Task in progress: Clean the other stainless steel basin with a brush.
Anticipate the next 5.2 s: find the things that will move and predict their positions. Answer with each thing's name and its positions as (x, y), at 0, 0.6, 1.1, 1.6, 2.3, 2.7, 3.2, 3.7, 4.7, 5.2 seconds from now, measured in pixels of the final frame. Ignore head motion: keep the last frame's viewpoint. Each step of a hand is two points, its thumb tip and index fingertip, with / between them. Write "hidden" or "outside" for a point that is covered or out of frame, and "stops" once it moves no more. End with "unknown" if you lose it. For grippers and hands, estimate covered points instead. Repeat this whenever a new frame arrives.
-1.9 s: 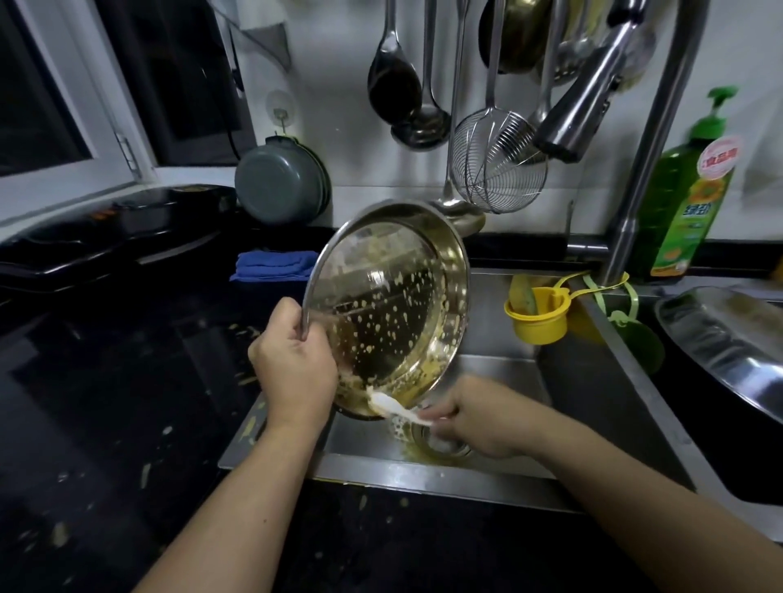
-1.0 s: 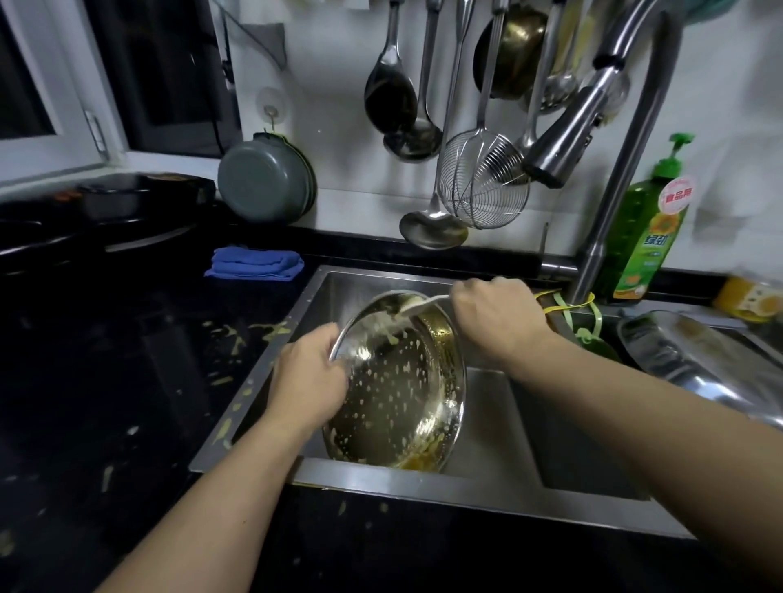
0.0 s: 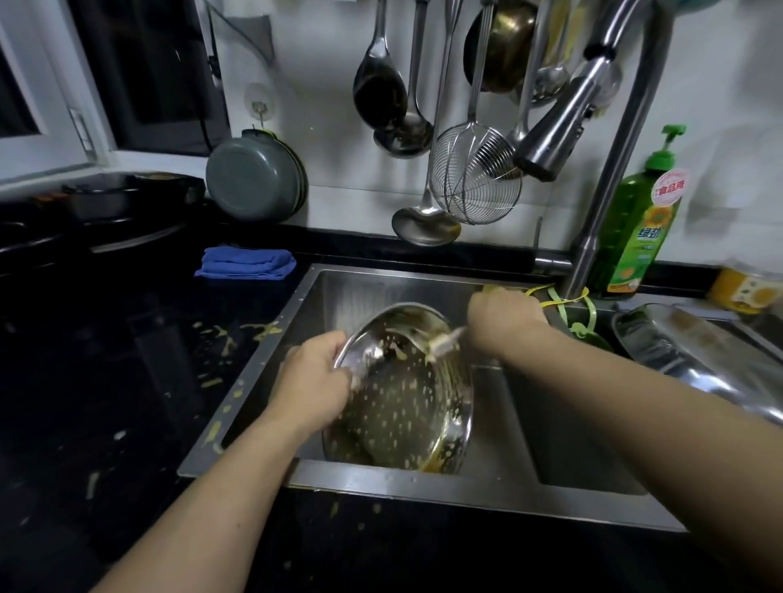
round stainless steel basin: (399, 391) (406, 383) (408, 386) (400, 382) (392, 361) (383, 366) (378, 336) (371, 337) (349, 312) (421, 342)
small white dish brush: (450, 339) (420, 293) (368, 318) (390, 292) (416, 306) (374, 330) (400, 326) (347, 378) (461, 288) (512, 283)
left hand: (351, 367)/(358, 368) (337, 365)/(344, 363) (335, 365)/(337, 360) (331, 362)/(336, 356) (315, 357)/(303, 348) (310, 354)/(290, 346) (302, 351)/(284, 349) (299, 348)/(279, 344) (272, 332)/(269, 341) (342, 359)/(334, 365)
right hand: (475, 323)/(483, 320) (429, 296)/(422, 306) (384, 306)/(382, 322) (410, 289)/(398, 302) (435, 321)/(436, 345) (394, 342)/(397, 353) (424, 337)/(421, 338) (382, 380)/(379, 383) (465, 311)/(471, 333) (508, 324)/(504, 330)

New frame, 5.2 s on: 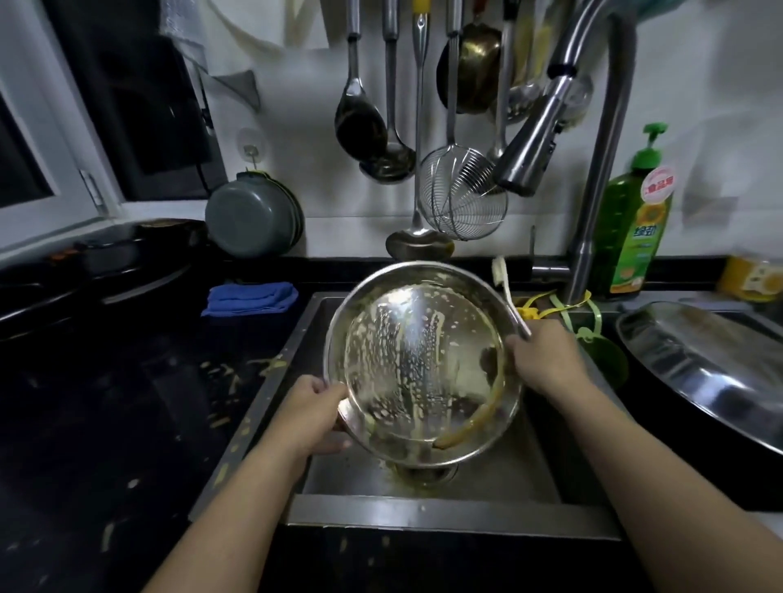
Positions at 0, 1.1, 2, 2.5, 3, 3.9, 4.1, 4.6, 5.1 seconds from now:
round stainless steel basin: (423, 363) (344, 308) (341, 284) (352, 293) (327, 292) (368, 343) (368, 346) (366, 349) (369, 362)
small white dish brush: (509, 296) (420, 355) (336, 387) (306, 378) (306, 400) (395, 431) (441, 377) (443, 370) (436, 405)
left hand: (346, 388)/(339, 394) (264, 348)/(279, 348) (267, 336)/(275, 318) (265, 324)/(311, 312) (243, 323)/(298, 313) (293, 353)/(301, 330) (294, 349)/(303, 331) (290, 348)/(296, 326) (297, 352)/(298, 321)
right hand: (509, 337)/(505, 344) (447, 370)/(428, 355) (367, 406)/(332, 382) (327, 395)/(310, 386) (332, 417)/(312, 413) (421, 449)/(408, 443) (472, 381)/(462, 379) (474, 372)/(470, 373) (464, 407)/(462, 407)

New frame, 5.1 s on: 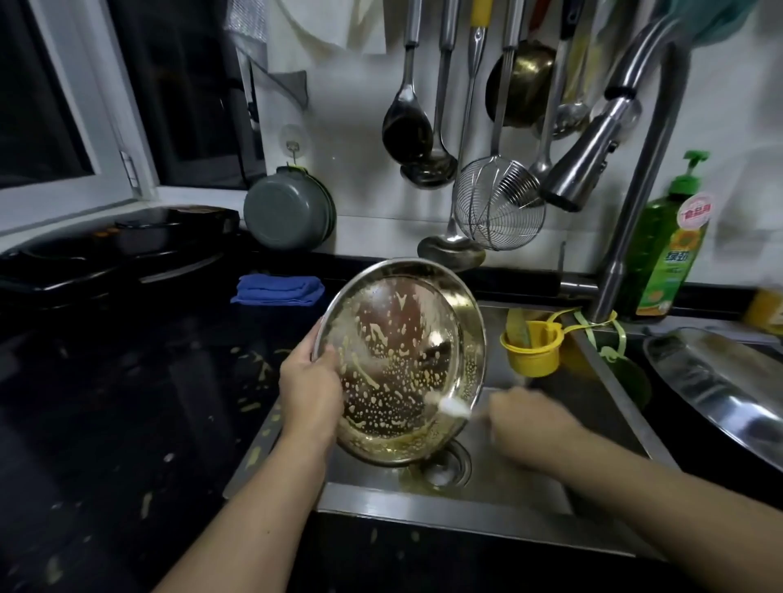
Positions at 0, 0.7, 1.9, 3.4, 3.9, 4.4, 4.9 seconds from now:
round stainless steel basin: (400, 361) (413, 388) (410, 392) (418, 393) (425, 395) (419, 406) (429, 393)
small white dish brush: (459, 410) (466, 326) (502, 321) (403, 323) (404, 301) (358, 342) (349, 352)
left hand: (331, 344)/(334, 314) (337, 365)/(354, 326) (335, 370)/(357, 340) (359, 370)/(380, 330) (354, 385)/(368, 337) (363, 385)/(382, 347) (301, 321)/(363, 332)
right hand: (488, 414)/(484, 413) (500, 341)/(485, 316) (540, 339)/(514, 320) (419, 336)/(403, 327) (416, 326)/(404, 305) (388, 366)/(365, 341) (383, 374)/(356, 348)

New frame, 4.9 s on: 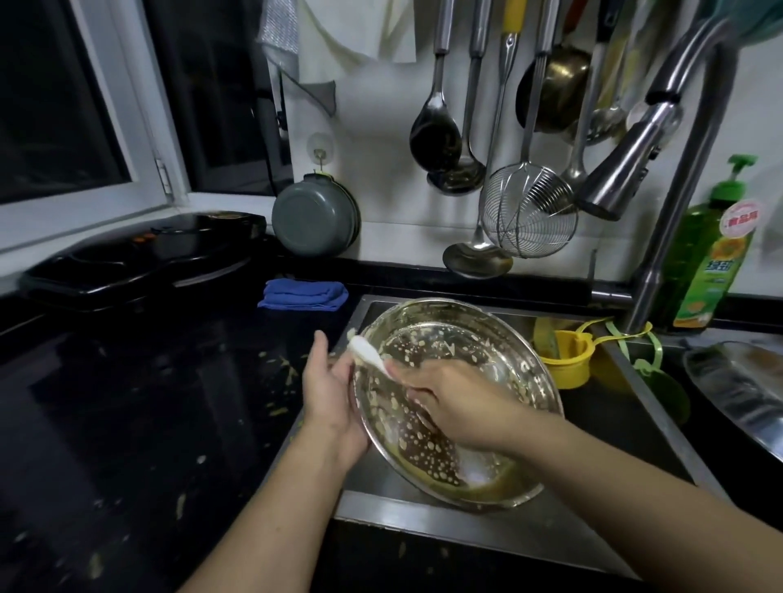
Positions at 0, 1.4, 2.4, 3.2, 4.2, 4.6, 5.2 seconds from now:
round stainless steel basin: (455, 403) (445, 384) (478, 401) (453, 382) (454, 381) (446, 380) (459, 394)
small white dish brush: (374, 359) (553, 366) (512, 349) (478, 329) (466, 347) (450, 355) (466, 362)
left hand: (328, 329)/(388, 339) (377, 381)/(374, 338) (465, 368)/(476, 373) (458, 367)/(468, 356) (452, 389)/(459, 342) (418, 327)/(450, 333) (428, 359)/(443, 354)
right hand: (409, 383)/(381, 356) (530, 393)/(530, 405) (537, 370)/(515, 331) (513, 353)/(483, 316) (494, 382)/(468, 337) (481, 389)/(454, 344) (504, 381)/(471, 345)

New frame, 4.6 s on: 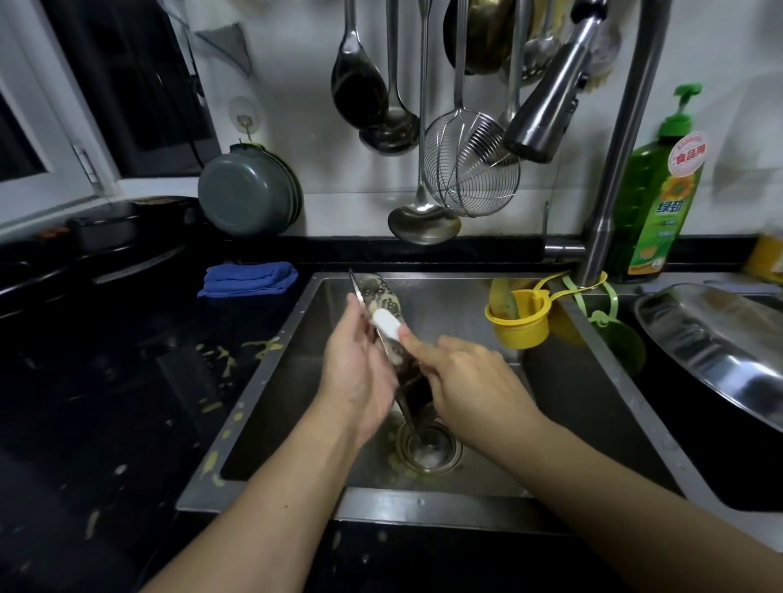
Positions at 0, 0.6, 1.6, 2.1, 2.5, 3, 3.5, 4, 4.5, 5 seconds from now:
round stainless steel basin: (391, 355) (409, 367) (382, 337) (389, 333) (393, 340) (388, 333) (389, 326) (394, 345) (418, 348) (432, 366)
small white dish brush: (391, 328) (410, 333) (408, 359) (392, 356) (405, 356) (445, 327) (424, 330) (451, 359) (436, 333) (401, 341)
left hand: (356, 301)/(394, 304) (374, 334)/(390, 327) (340, 327)/(346, 319) (349, 329)/(354, 324) (357, 331)/(363, 323) (344, 327)/(342, 318) (338, 331)/(342, 322) (340, 332)/(349, 324) (341, 329)/(359, 325) (368, 312)/(392, 329)
right hand: (426, 359)/(395, 316) (450, 348)/(413, 315) (451, 384)/(412, 358) (442, 379)/(399, 355) (441, 374)/(404, 347) (469, 354)/(445, 318) (446, 368)/(429, 326) (473, 371)/(447, 351) (463, 358)/(438, 336) (438, 366)/(407, 327)

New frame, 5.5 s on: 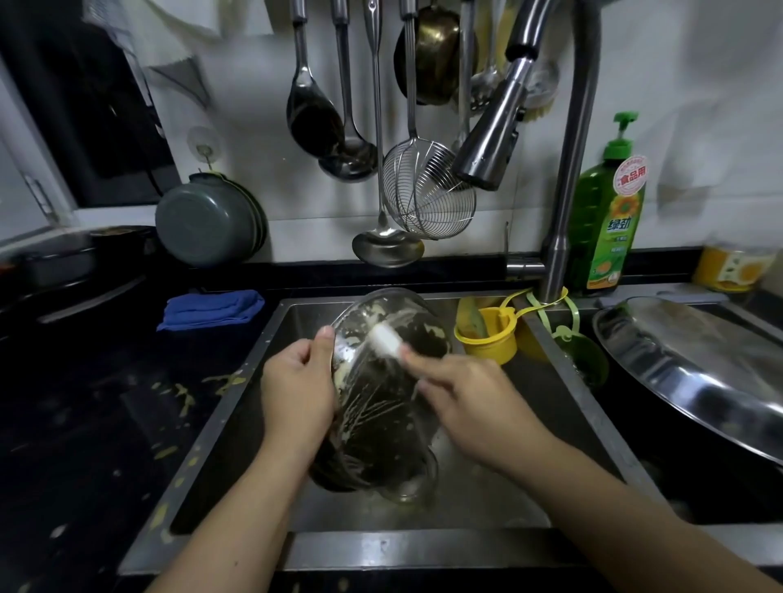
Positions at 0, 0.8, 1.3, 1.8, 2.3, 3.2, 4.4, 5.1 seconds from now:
round stainless steel basin: (384, 391) (378, 379) (386, 379) (389, 381) (393, 384) (388, 385) (371, 379) (369, 367)
small white dish brush: (390, 344) (457, 319) (431, 305) (457, 304) (390, 327) (402, 331) (387, 362) (361, 357)
left hand: (327, 324)/(338, 369) (338, 329)/(317, 388) (321, 321)/(311, 379) (300, 319)/(324, 354) (300, 320)/(333, 351) (295, 324)/(330, 356) (272, 341)/(313, 348) (298, 340)/(329, 343)
right hand: (418, 380)/(399, 341) (473, 340)/(458, 314) (449, 343)/(440, 303) (472, 339)/(468, 295) (423, 361)/(401, 318) (436, 361)/(412, 326) (424, 386)/(394, 351) (394, 388)/(367, 344)

